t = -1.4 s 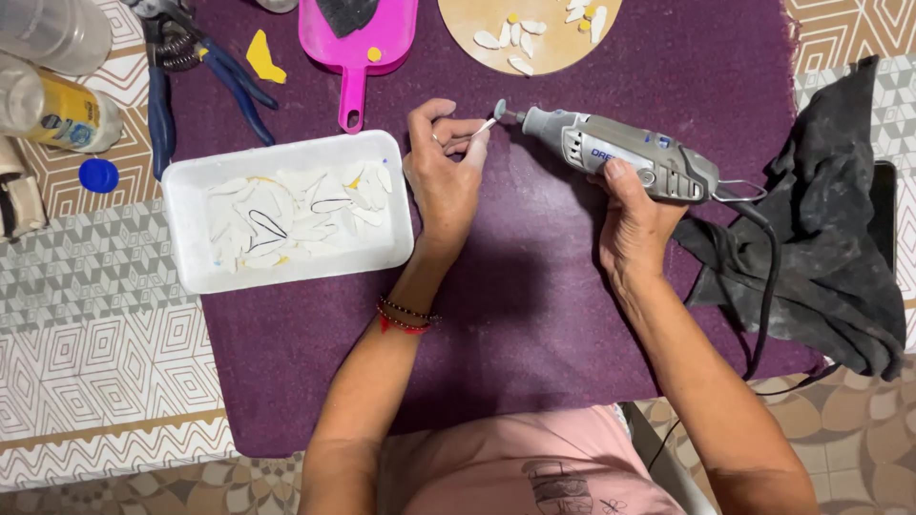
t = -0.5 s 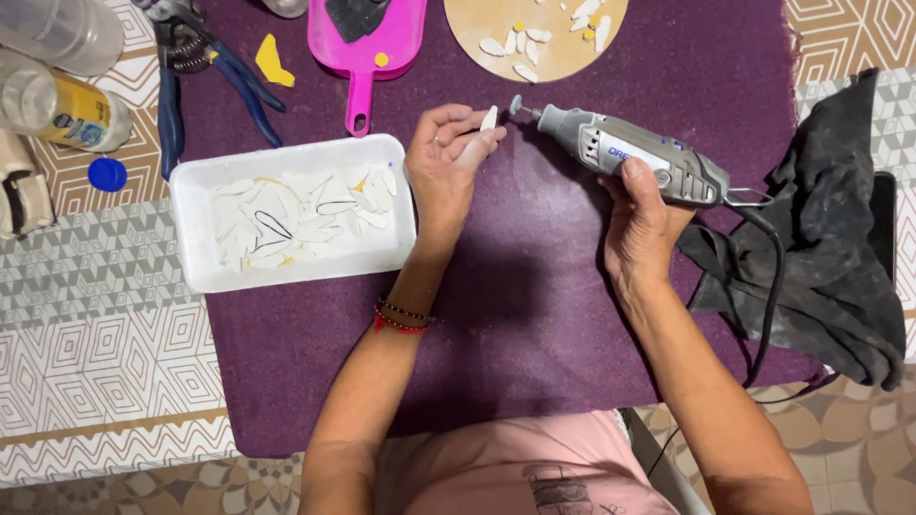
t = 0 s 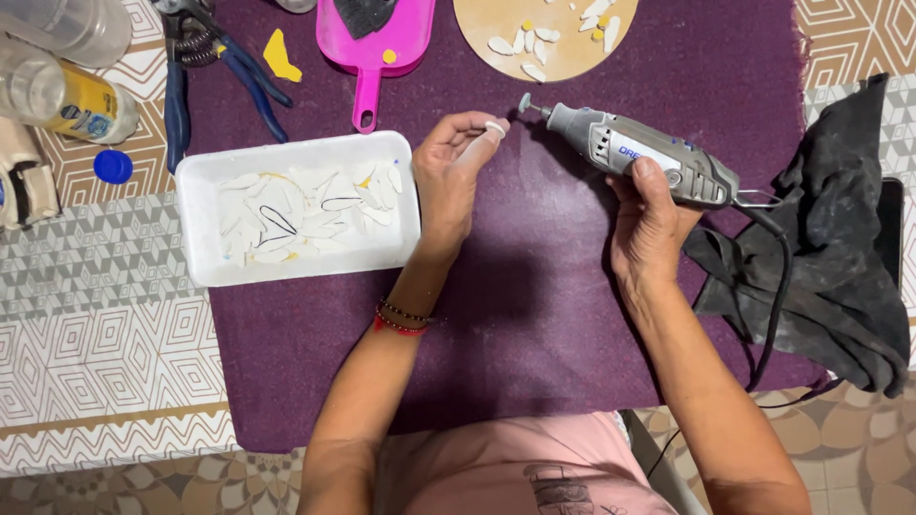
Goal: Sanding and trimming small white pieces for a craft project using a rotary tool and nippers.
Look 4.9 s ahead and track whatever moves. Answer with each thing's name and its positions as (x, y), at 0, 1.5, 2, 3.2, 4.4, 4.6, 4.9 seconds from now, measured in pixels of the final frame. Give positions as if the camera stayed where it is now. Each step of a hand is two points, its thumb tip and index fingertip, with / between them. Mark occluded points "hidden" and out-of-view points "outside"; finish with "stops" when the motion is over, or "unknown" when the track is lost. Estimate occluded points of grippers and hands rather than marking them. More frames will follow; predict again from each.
gray Dremel rotary tool: (640, 153) (667, 149) (692, 142) (657, 149) (640, 167) stops
small white petal-shaped piece: (495, 129) (395, 158) hidden (508, 134) stops
left hand: (498, 132)/(495, 117) (391, 165)/(388, 150) (494, 75)/(506, 56) (513, 140)/(504, 127) (505, 136)/(495, 124) stops
right hand: (638, 159)/(671, 154) (685, 151)/(689, 152) (720, 149)/(704, 144) (648, 155)/(675, 151) (635, 172)/(666, 163) stops

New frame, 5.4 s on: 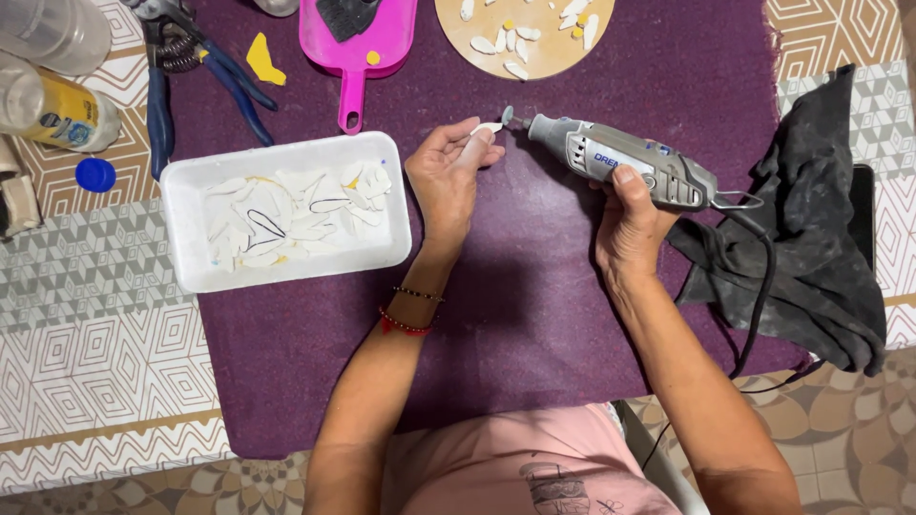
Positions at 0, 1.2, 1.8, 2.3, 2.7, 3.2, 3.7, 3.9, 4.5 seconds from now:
gray Dremel rotary tool: (621, 159) (652, 132) (689, 151) (679, 168) (681, 135) (668, 146) stops
small white petal-shaped piece: (488, 127) (474, 121) (506, 124) (512, 130) (355, 107) hidden hidden hidden (334, 135)
blue-handled wheeled nippers: (180, 60) (180, 60) (180, 60) (180, 60) (180, 60) (171, 53) (178, 54) (180, 45) (361, 144)
left hand: (489, 134)/(479, 122) (476, 124)/(461, 115) (498, 126)/(491, 120) (513, 137)/(510, 116) (353, 116)/(347, 114) (145, 52)/(150, 49) (146, 47)/(161, 49) (145, 32)/(156, 28) (305, 163)/(304, 113)
right hand: (617, 164)/(645, 155) (704, 150)/(702, 127) (739, 175)/(736, 152) (729, 176)/(728, 163) (688, 178)/(667, 165) (657, 182)/(641, 176) (529, 202)/(525, 194) (497, 186)/(496, 174) (470, 223)/(355, 133)

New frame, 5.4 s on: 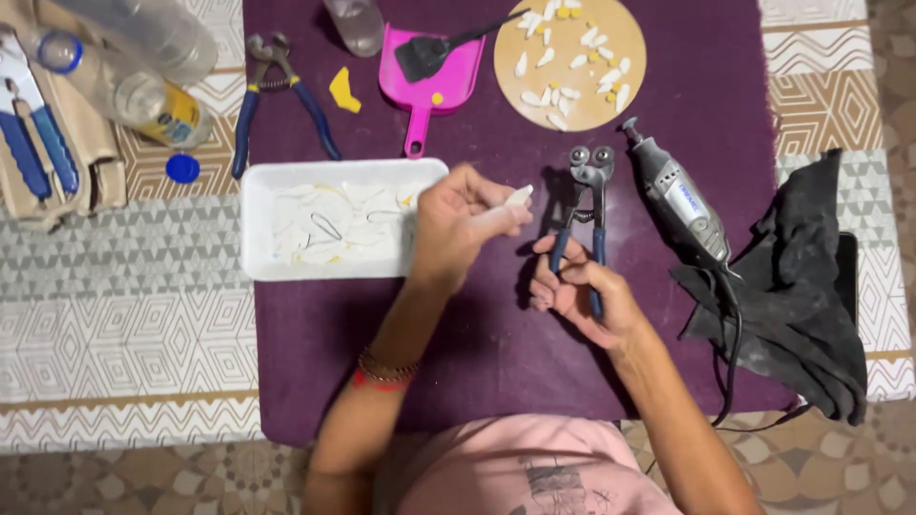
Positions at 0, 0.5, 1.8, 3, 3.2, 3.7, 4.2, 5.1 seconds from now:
blue-handled wheeled nippers: (582, 219) (561, 245) (540, 251) (539, 250) (538, 249) (535, 251) (537, 247) (541, 246)
left hand: (528, 215)/(514, 194) (506, 196)/(508, 179) (506, 197)/(509, 186) (500, 186)/(502, 184) (501, 190)/(501, 185) (496, 194)/(498, 191) (500, 186)/(500, 184) (495, 193)/(492, 193)
right hand: (567, 283)/(534, 249) (566, 319)/(527, 288) (551, 329)/(506, 287) (556, 327)/(496, 285) (558, 324)/(500, 284) (547, 313)/(506, 289) (538, 308)/(511, 297) (556, 314)/(501, 278)

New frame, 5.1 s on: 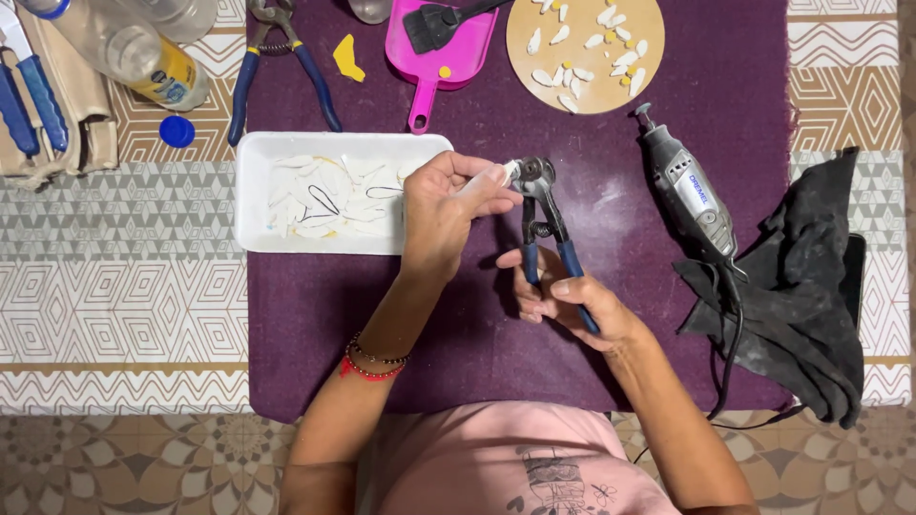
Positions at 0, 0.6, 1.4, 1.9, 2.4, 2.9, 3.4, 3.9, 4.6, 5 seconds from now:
small white petal-shaped piece: (510, 172) (505, 172) (501, 176) (502, 175) (505, 179) (502, 185) (501, 161) (487, 166) (378, 213) (322, 204)
blue-handled wheeled nippers: (544, 229) (537, 230) (554, 218) (540, 239) (544, 241) (539, 246) (557, 232) (563, 221) (305, 45) (294, 35)
left hand: (501, 169)/(497, 169) (502, 168)/(497, 174) (505, 185)/(499, 166) (498, 172)/(500, 158) (499, 175)/(507, 158) (495, 179)/(505, 163) (494, 149)/(504, 141) (444, 123)/(480, 134) (383, 220)/(394, 202) (325, 208)/(320, 202)
right hand: (556, 297)/(501, 258) (543, 293)/(498, 265) (566, 272)/(513, 255) (566, 301)/(500, 270) (570, 311)/(497, 271) (561, 313)/(503, 278) (578, 297)/(517, 265) (582, 285)/(521, 252) (302, 97)/(315, 18) (277, 70)/outside

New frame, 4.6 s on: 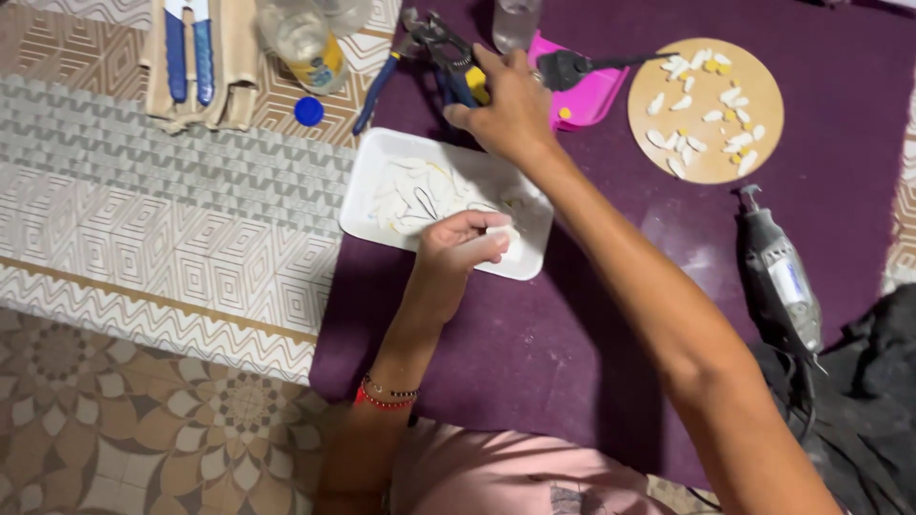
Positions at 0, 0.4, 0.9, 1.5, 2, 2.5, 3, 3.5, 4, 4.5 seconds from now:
gray Dremel rotary tool: (780, 276) (780, 276) (780, 276) (794, 273) (761, 270) (745, 262) (639, 230) (654, 216) (650, 231) (641, 235)
small white petal-shaped piece: (498, 232) (450, 211) (673, 198) (788, 272) (766, 260) (740, 296) hidden hidden hidden hidden
blue-handled wheeled nippers: (458, 66) (437, 51) stops
black long-handled brush: (590, 64) (590, 64) (590, 64) (590, 64) (590, 64) (590, 64) (590, 64) (585, 56) (647, 100) (743, 168)
left hand: (504, 240)/(512, 225) (452, 216)/(449, 210) (676, 202)/(671, 173) (791, 265)/(786, 256) (774, 254)/(783, 247) (738, 290)/(744, 277) (676, 249)/(677, 246) (675, 271)/(686, 267) (709, 319)/(709, 326) (685, 320)/(689, 327)
right hand: (445, 111)/(475, 45) (414, 80)/(452, 22) (682, 200)/(692, 184) (871, 315)/(764, 297) (770, 313)/(752, 304) (761, 289)/(769, 284) (727, 206)/(728, 219) (609, 56)/(594, 44) (696, 107)/(682, 105) (740, 154)/(728, 173)

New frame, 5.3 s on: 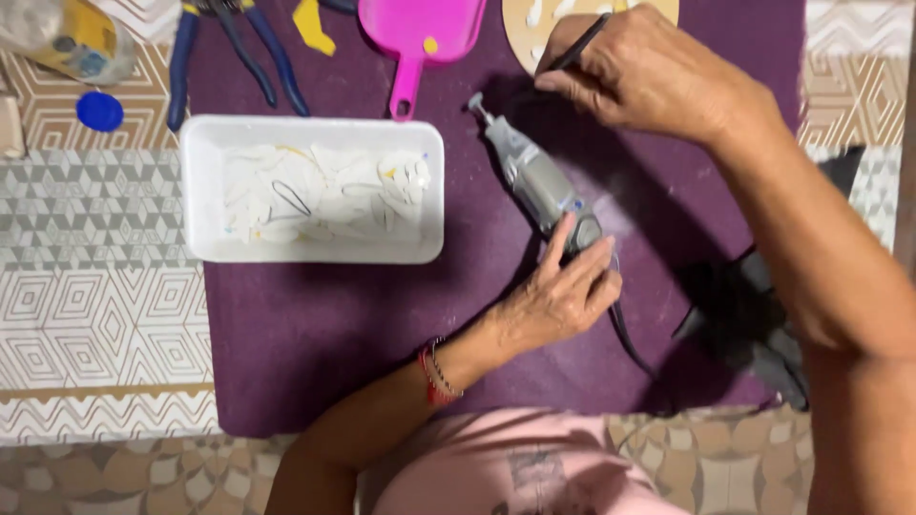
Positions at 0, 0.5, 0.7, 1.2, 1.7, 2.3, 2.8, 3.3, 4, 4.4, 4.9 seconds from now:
gray Dremel rotary tool: (540, 183) (542, 184) (544, 186) (556, 175) (562, 175) (549, 169) (535, 194) (535, 200) (524, 197) (542, 195) (558, 188)
black long-handled brush: (555, 69) (526, 122) (527, 135) (530, 114) (536, 120) (565, 70) (607, 111) (575, 95) (647, 130) (676, 175) (676, 175)
left hand: (605, 272)/(605, 277) (615, 277)/(606, 277) (606, 276)/(607, 277) (624, 253)/(633, 259) (630, 249)/(639, 253) (616, 257)/(626, 253) (586, 289)/(581, 294) (578, 292)/(575, 296) (573, 295)/(574, 289) (504, 211)/(492, 186) (568, 161)/(571, 155)
right hand: (535, 84)/(574, 82) (507, 138)/(573, 134) (519, 161)/(574, 165) (512, 128)/(572, 133) (520, 135)/(576, 126) (540, 71)/(589, 99) (595, 111)/(598, 134) (572, 77)/(563, 110) (634, 80)/(639, 115) (555, 325)/(552, 316) (573, 243)/(568, 239)

